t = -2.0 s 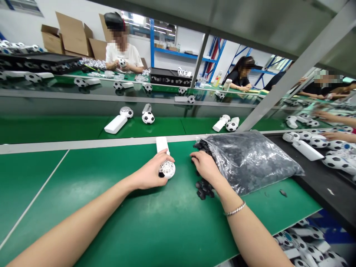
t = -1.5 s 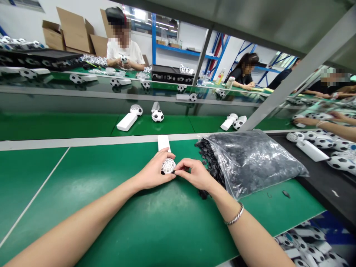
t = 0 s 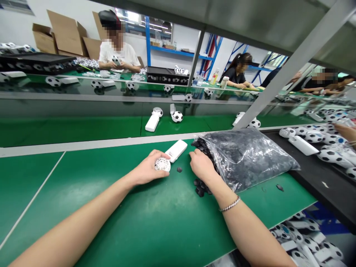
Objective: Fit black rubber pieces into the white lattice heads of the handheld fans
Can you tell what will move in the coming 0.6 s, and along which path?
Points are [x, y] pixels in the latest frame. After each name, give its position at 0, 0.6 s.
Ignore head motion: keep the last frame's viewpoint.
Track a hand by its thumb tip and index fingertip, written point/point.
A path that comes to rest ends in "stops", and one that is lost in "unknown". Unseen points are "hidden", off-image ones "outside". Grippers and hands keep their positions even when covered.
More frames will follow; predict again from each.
right hand: [195, 159]/[191, 158] [175, 166]/[173, 166]

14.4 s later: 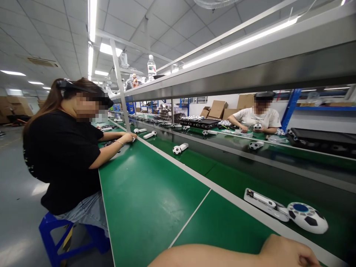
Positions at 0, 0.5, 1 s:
left hand: outside outside/[312, 262] [319, 263]/[304, 243]

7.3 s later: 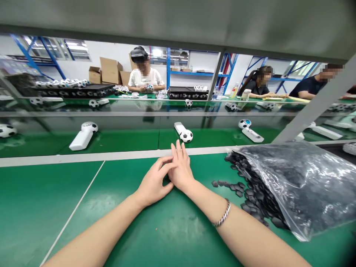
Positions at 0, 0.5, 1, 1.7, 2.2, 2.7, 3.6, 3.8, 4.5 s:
small black rubber piece: hidden hidden hidden [208, 104] [220, 100] [233, 97] hidden hidden hidden
left hand: [171, 180]/[178, 166] [169, 179]/[176, 164] [182, 182]/[174, 159] [245, 220]/[247, 184] [254, 202]/[232, 183] [253, 206]/[249, 184] [267, 223]/[242, 183] [254, 214]/[239, 184] [251, 232]/[246, 203]
right hand: [170, 162]/[172, 145] [171, 165]/[172, 144] [170, 154]/[175, 137] [208, 97]/[206, 97] [202, 100]/[203, 100] [236, 90]/[235, 91] [236, 83]/[224, 83] [223, 84]/[211, 90] [176, 128]/[177, 129]

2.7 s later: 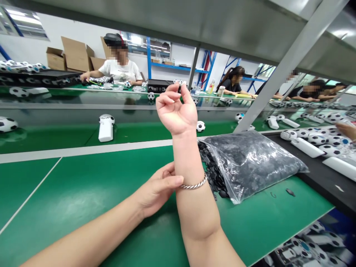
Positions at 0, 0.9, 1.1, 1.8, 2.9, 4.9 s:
left hand: [184, 179]/[191, 164] [195, 192]/[190, 165] [189, 187]/[187, 166] [190, 202]/[194, 181] [185, 190]/[192, 176] unknown
right hand: [183, 83]/[178, 84] [178, 76]/[169, 75] [166, 76]/[160, 82] [140, 120]/[142, 121] [151, 138]/[151, 139] [135, 143]/[133, 142]

